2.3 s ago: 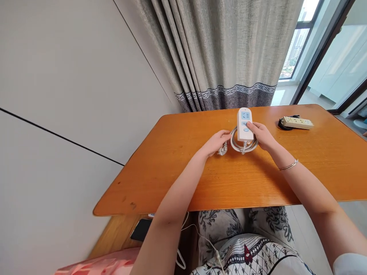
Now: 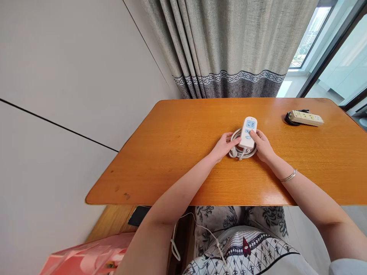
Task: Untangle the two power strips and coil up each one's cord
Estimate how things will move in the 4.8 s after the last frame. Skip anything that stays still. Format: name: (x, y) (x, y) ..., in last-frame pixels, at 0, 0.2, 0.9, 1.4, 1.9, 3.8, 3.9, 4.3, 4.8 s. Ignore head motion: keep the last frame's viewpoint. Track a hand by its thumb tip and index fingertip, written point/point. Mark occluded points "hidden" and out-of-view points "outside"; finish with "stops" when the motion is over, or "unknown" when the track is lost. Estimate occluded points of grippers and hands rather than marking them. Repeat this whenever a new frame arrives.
white power strip with blue sockets and coiled white cord: (247, 137) (247, 139) (247, 139) (245, 138) (245, 137) (327, 148) stops
left hand: (240, 137)/(234, 134) (241, 140)/(236, 136) (241, 140)/(236, 136) (244, 145)/(237, 135) (243, 145)/(238, 133) (244, 150)/(241, 143) (244, 151)/(241, 143) stops
right hand: (249, 129)/(249, 131) (245, 132)/(246, 132) (246, 131)/(245, 132) (244, 133)/(246, 132) (246, 132)/(247, 130) (328, 148)/(345, 147) unknown

